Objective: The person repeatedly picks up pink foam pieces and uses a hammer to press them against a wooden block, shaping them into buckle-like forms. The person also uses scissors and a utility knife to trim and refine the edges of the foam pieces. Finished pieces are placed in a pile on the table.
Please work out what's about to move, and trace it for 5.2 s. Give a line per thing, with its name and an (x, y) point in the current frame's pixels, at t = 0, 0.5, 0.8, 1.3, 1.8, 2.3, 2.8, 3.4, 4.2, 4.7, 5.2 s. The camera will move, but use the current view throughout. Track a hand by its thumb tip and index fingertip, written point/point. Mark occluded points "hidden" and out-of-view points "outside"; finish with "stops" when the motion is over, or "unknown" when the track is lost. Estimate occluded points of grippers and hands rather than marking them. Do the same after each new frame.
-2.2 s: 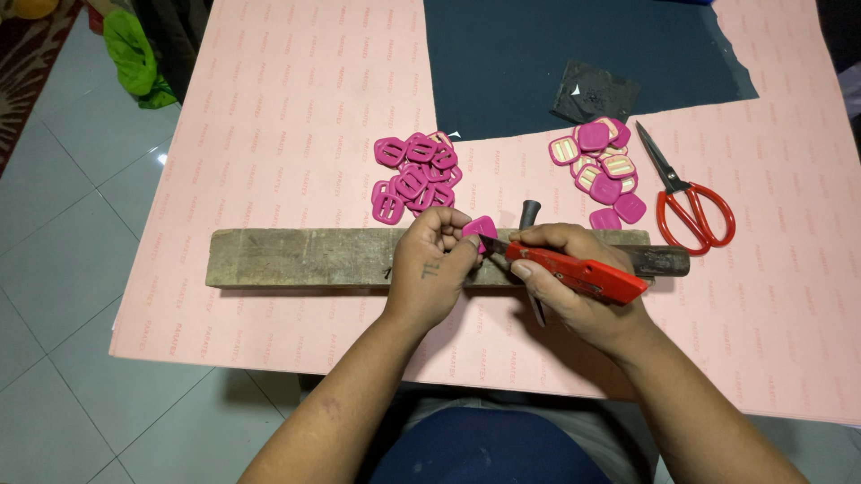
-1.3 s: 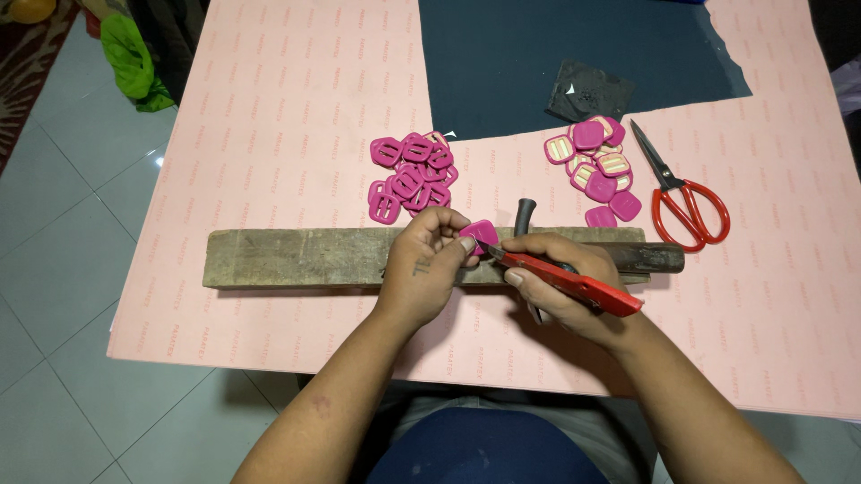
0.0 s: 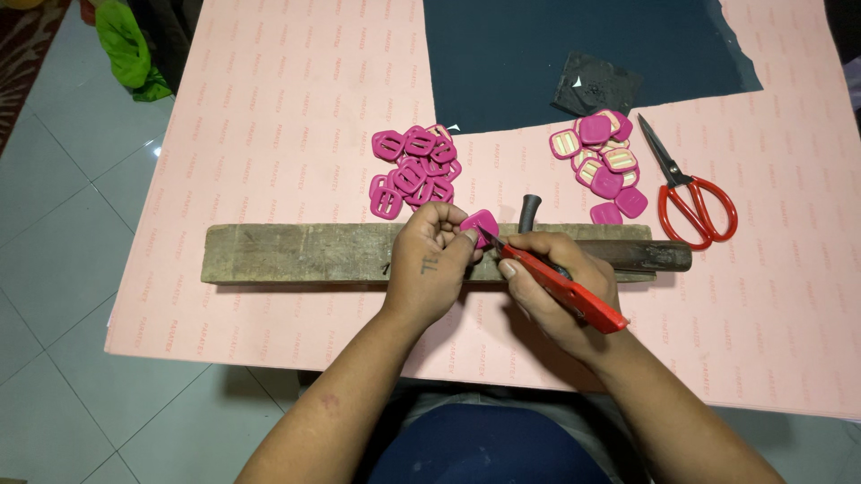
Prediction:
red utility knife: (561, 286) (560, 289) (546, 282) (543, 290) (547, 289) (536, 275) (591, 282) (600, 269) (565, 296) (565, 298) (554, 308)
left hand: (473, 232)/(470, 223) (472, 232)/(471, 223) (473, 234)/(475, 225) (476, 231)/(474, 223) (478, 233)/(474, 226) (473, 235)/(475, 228) (464, 228)/(466, 202) (469, 230)/(472, 207) (477, 233)/(480, 219) stops
right hand: (509, 268)/(517, 242) (508, 274)/(516, 245) (500, 268)/(504, 237) (498, 273)/(508, 245) (500, 273)/(511, 245) (491, 262)/(504, 235) (534, 265)/(538, 242) (547, 259)/(553, 238) (518, 290)/(530, 264) (515, 289)/(529, 266) (508, 292)/(517, 273)

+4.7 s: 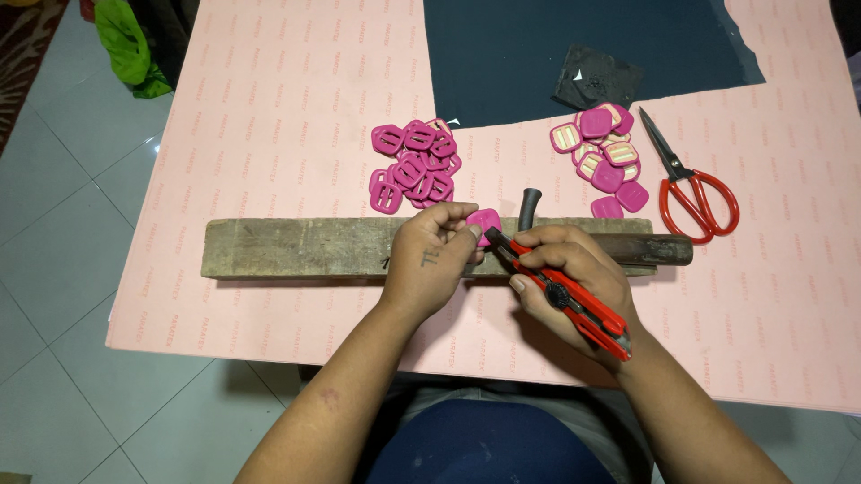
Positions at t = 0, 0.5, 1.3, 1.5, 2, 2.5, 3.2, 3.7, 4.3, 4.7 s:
pink foam buckle piece: (483, 226) (484, 226) (485, 228) (485, 229) (483, 229) (484, 229) (485, 230) (485, 230) (483, 225) (506, 250)
red utility knife: (565, 292) (554, 302) (551, 294) (550, 293) (566, 291) (560, 295) (553, 293) (614, 288) (642, 156) (662, 180)
left hand: (477, 228)/(480, 214) (475, 228)/(482, 214) (476, 228)/(483, 220) (474, 230)/(483, 222) (477, 224)/(483, 222) (477, 229)/(480, 221) (478, 230)/(483, 224) (477, 230)/(480, 224) (478, 228)/(481, 217) (494, 257)/(498, 238)
right hand: (515, 283)/(529, 260) (508, 287)/(517, 268) (504, 280)/(512, 259) (502, 278)/(510, 259) (519, 274)/(532, 255) (513, 279)/(526, 258) (508, 280)/(518, 260) (552, 259)/(564, 245) (629, 168)/(668, 151) (515, 249)/(516, 222)

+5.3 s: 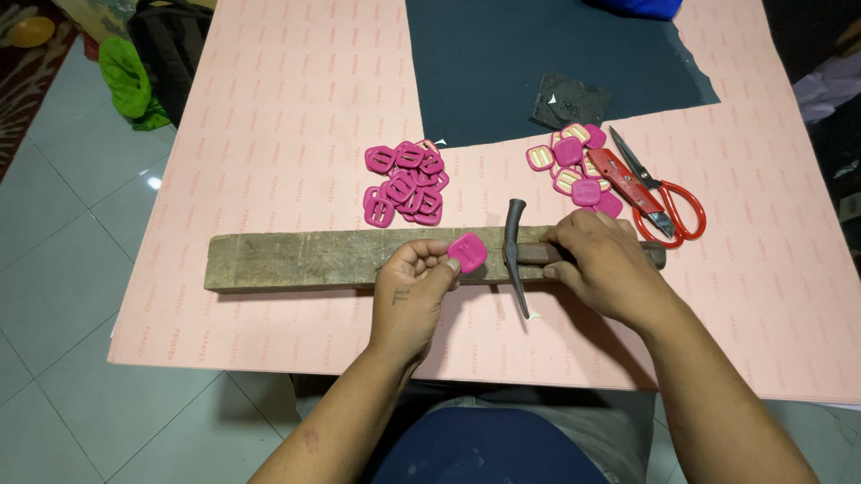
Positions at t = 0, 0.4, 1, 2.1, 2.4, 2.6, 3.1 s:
pink foam buckle piece: (467, 253) (463, 253) (473, 266) (476, 287) (495, 298) (481, 291) (474, 275)
wooden-handled hammer: (565, 253) (566, 307) (542, 326) (552, 298) (558, 295) (555, 298) (545, 330)
left hand: (457, 262)/(454, 248) (452, 263)/(447, 250) (466, 288)/(467, 281) (482, 310)/(481, 298) (484, 301)/(493, 290) (467, 297)/(472, 291) (464, 290)/(465, 288)
right hand: (549, 272)/(552, 243) (529, 307)/(521, 283) (498, 337)/(499, 315) (499, 300)/(510, 292) (513, 310)/(520, 291) (514, 303)/(516, 288) (485, 350)/(503, 323)

